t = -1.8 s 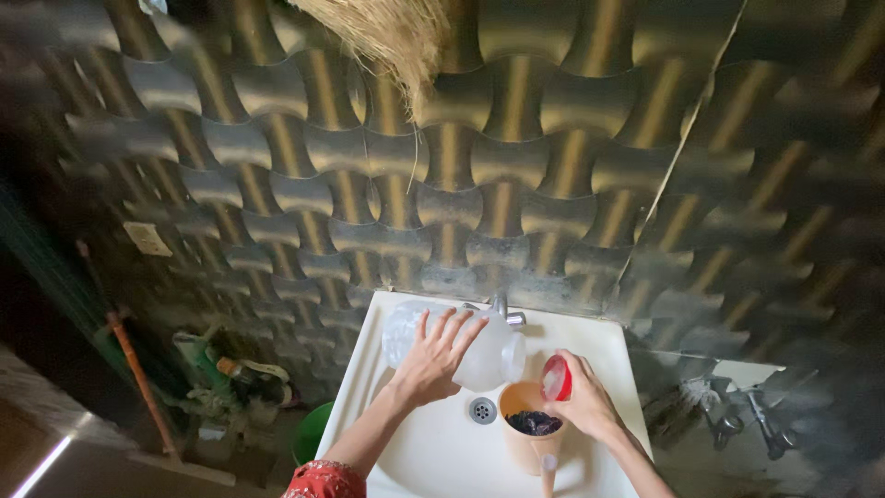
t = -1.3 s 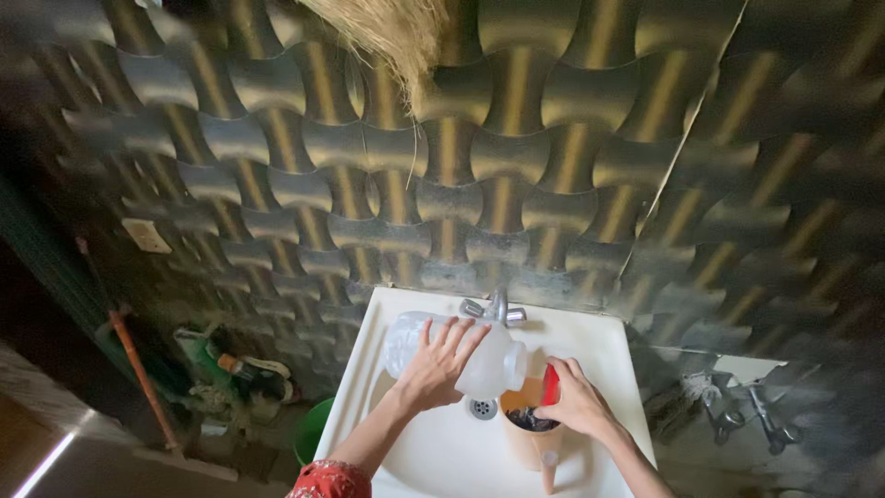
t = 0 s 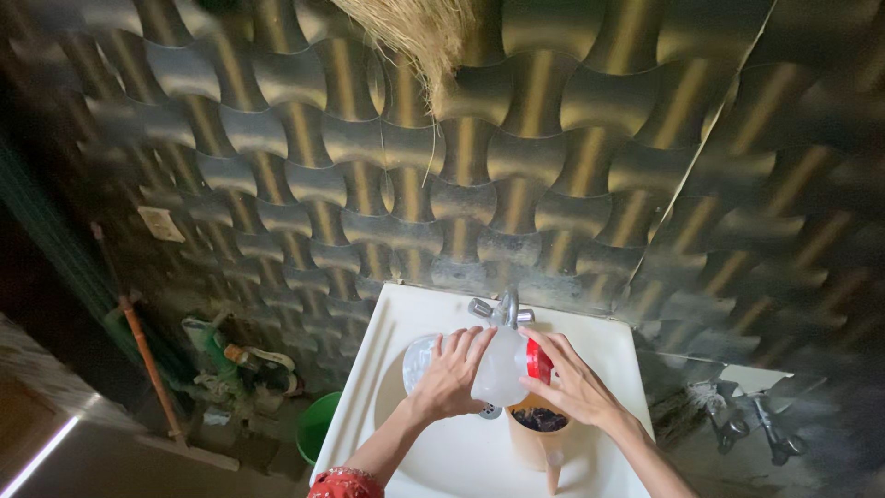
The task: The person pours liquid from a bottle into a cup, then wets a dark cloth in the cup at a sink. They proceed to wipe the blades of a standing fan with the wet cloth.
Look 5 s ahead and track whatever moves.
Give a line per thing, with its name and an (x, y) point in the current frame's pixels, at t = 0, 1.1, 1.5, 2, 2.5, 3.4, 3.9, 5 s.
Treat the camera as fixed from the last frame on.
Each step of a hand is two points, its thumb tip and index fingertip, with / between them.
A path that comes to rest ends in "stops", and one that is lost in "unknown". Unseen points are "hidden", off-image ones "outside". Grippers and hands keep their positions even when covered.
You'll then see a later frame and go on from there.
translucent plastic bottle: (470, 367) (489, 368) (490, 367) (480, 364) (501, 391) outside outside outside
red bottle cap: (538, 361) (554, 351) (563, 367) (549, 358) (556, 390) outside outside outside
left hand: (482, 409)/(490, 326) (522, 412)/(521, 332) (518, 418)/(532, 343) (506, 412)/(516, 332) (522, 442)/(524, 352) outside/(750, 486) outside outside
right hand: (523, 383)/(521, 330) (546, 361)/(552, 315) (553, 342)/(576, 356) (537, 376)/(566, 328) (540, 421)/(594, 356) outside outside outside

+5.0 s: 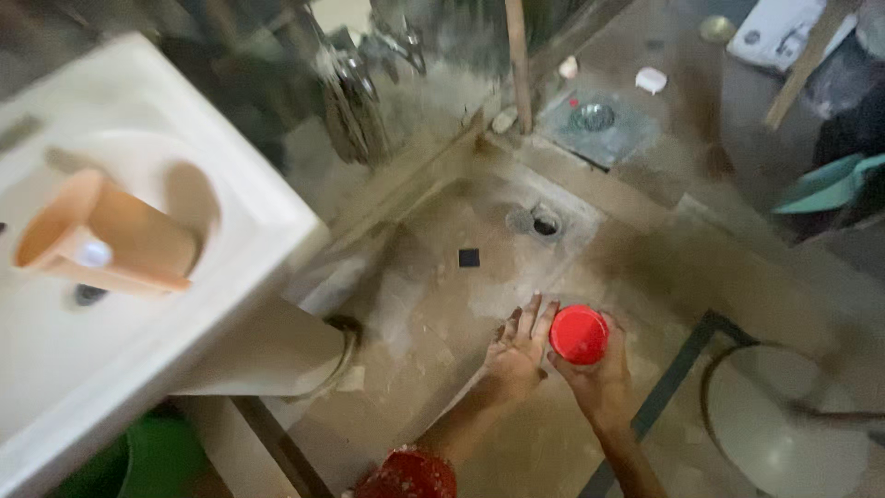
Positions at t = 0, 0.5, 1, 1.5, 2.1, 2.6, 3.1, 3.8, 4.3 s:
translucent plastic bottle: (560, 351) (542, 371) (525, 359) (520, 363) (519, 376) stops
red bottle cap: (578, 335) (551, 359) (534, 360) (532, 364) (525, 365) stops
left hand: (546, 379)/(550, 301) (532, 385)/(537, 339) (516, 389)/(523, 348) (517, 390)/(524, 349) (513, 397)/(523, 349) (526, 362)/(542, 326) (530, 349)/(544, 300) (564, 305)/(575, 180) (578, 190)/outside
right hand: (554, 357)/(603, 316) (536, 381)/(573, 351) (522, 382)/(556, 355) (522, 386)/(554, 360) (520, 386)/(551, 352) (529, 372)/(554, 333) (540, 356)/(570, 309) (582, 287)/(661, 194) (655, 175)/outside

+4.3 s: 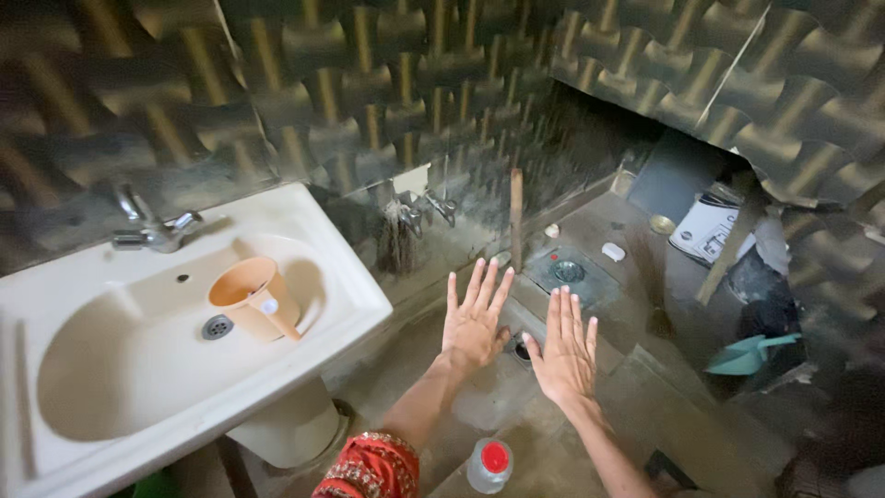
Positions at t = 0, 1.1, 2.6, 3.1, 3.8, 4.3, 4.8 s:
orange plastic mug: (254, 299) (254, 299) (198, 306) (172, 301) (151, 285) stops
left hand: (508, 336)/(508, 269) (244, 271)/(220, 200) (170, 315)/(149, 275) (166, 325)/(145, 289) (170, 283)/(145, 257) (164, 274)/(139, 239) (151, 273)/(130, 233)
right hand: (527, 335)/(559, 290) (251, 240)/(268, 182) (233, 294)/(223, 271) (214, 290)/(212, 271) (164, 229)/(175, 213) (176, 224)/(184, 223) (183, 240)/(172, 220)

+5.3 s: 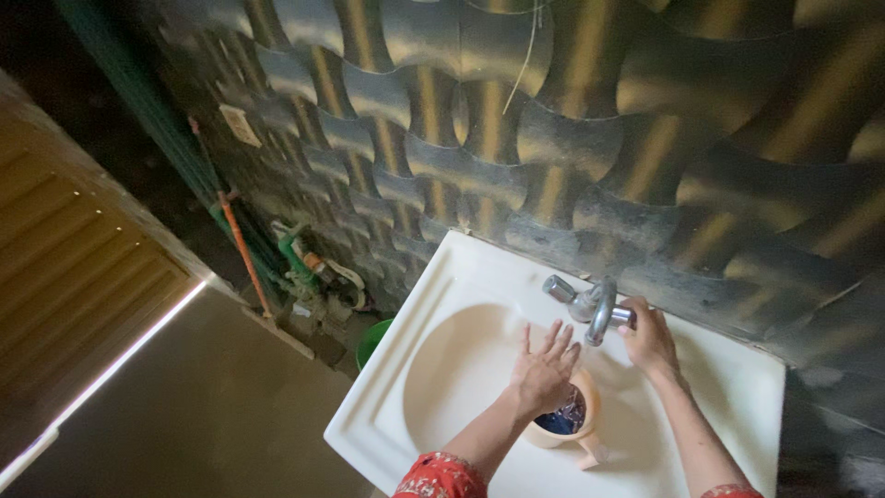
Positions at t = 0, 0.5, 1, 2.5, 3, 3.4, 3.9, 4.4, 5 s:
orange plastic mug: (561, 411) (562, 397) (565, 397) (573, 384) (573, 384) (573, 384) (573, 384) (573, 384) (584, 390)
chrome tap knob: (624, 317) (627, 311) (627, 311) (627, 311) (627, 311) (615, 322) (623, 323) (616, 323) (638, 296)
left hand: (568, 391)/(576, 345) (535, 382)/(544, 348) (523, 392)/(531, 360) (625, 387)/(632, 341) (631, 367)/(628, 317) (607, 375)/(603, 336) (592, 373)/(592, 343) (576, 389)/(582, 352) (550, 373)/(549, 336)
right hand: (622, 328)/(626, 307) (614, 347)/(619, 325) (574, 370)/(555, 369) (653, 351)/(645, 333) (636, 338)/(634, 307) (624, 315)/(626, 315) (628, 338)/(624, 312) (629, 329)/(626, 321) (600, 357)/(603, 341)

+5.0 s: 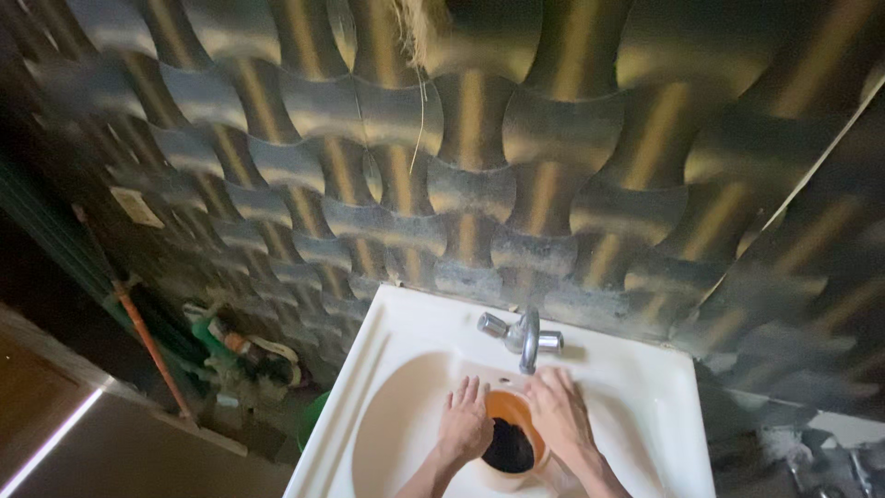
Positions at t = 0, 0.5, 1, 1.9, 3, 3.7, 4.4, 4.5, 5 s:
orange plastic mug: (510, 440) (502, 415) (501, 401) (497, 403) (498, 397) (496, 399) stops
dark cloth: (509, 445) (496, 430) (492, 422) (492, 418) (492, 416) (490, 408) (496, 424) (497, 429) (494, 420)
right hand: (528, 397)/(529, 381) (491, 457)/(484, 435) (518, 438)/(500, 435) (524, 425)/(509, 419) (512, 424)/(506, 419) (512, 419)/(516, 414) (494, 438)/(497, 439) (498, 434)/(501, 441) (514, 429)/(503, 426)

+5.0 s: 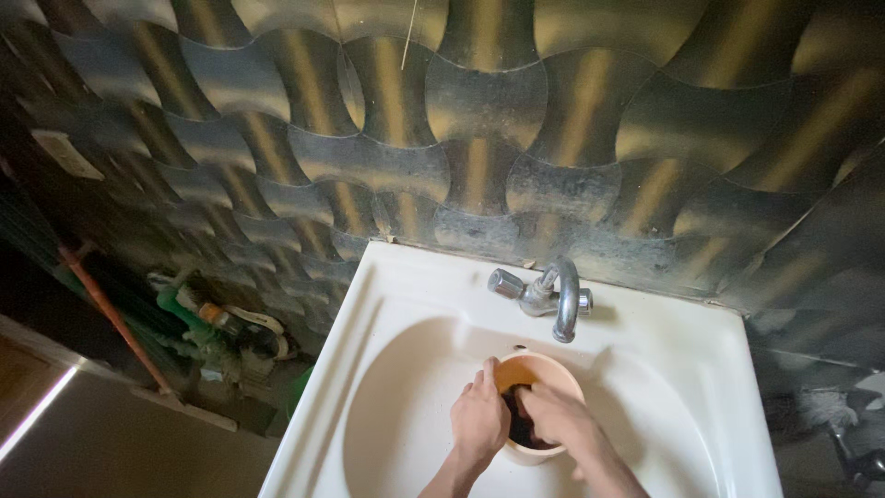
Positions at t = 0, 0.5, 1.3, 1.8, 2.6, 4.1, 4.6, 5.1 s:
dark cloth: (523, 421) (518, 400) (519, 402) (526, 428) (529, 437) (517, 407) (523, 403) (532, 397)
right hand: (535, 414)/(520, 410) (510, 422)/(505, 424) (523, 425)/(504, 408) (543, 418)/(526, 416) (515, 415)/(506, 404) (513, 414)/(513, 400) (527, 410)/(523, 403) (510, 417)/(511, 407)

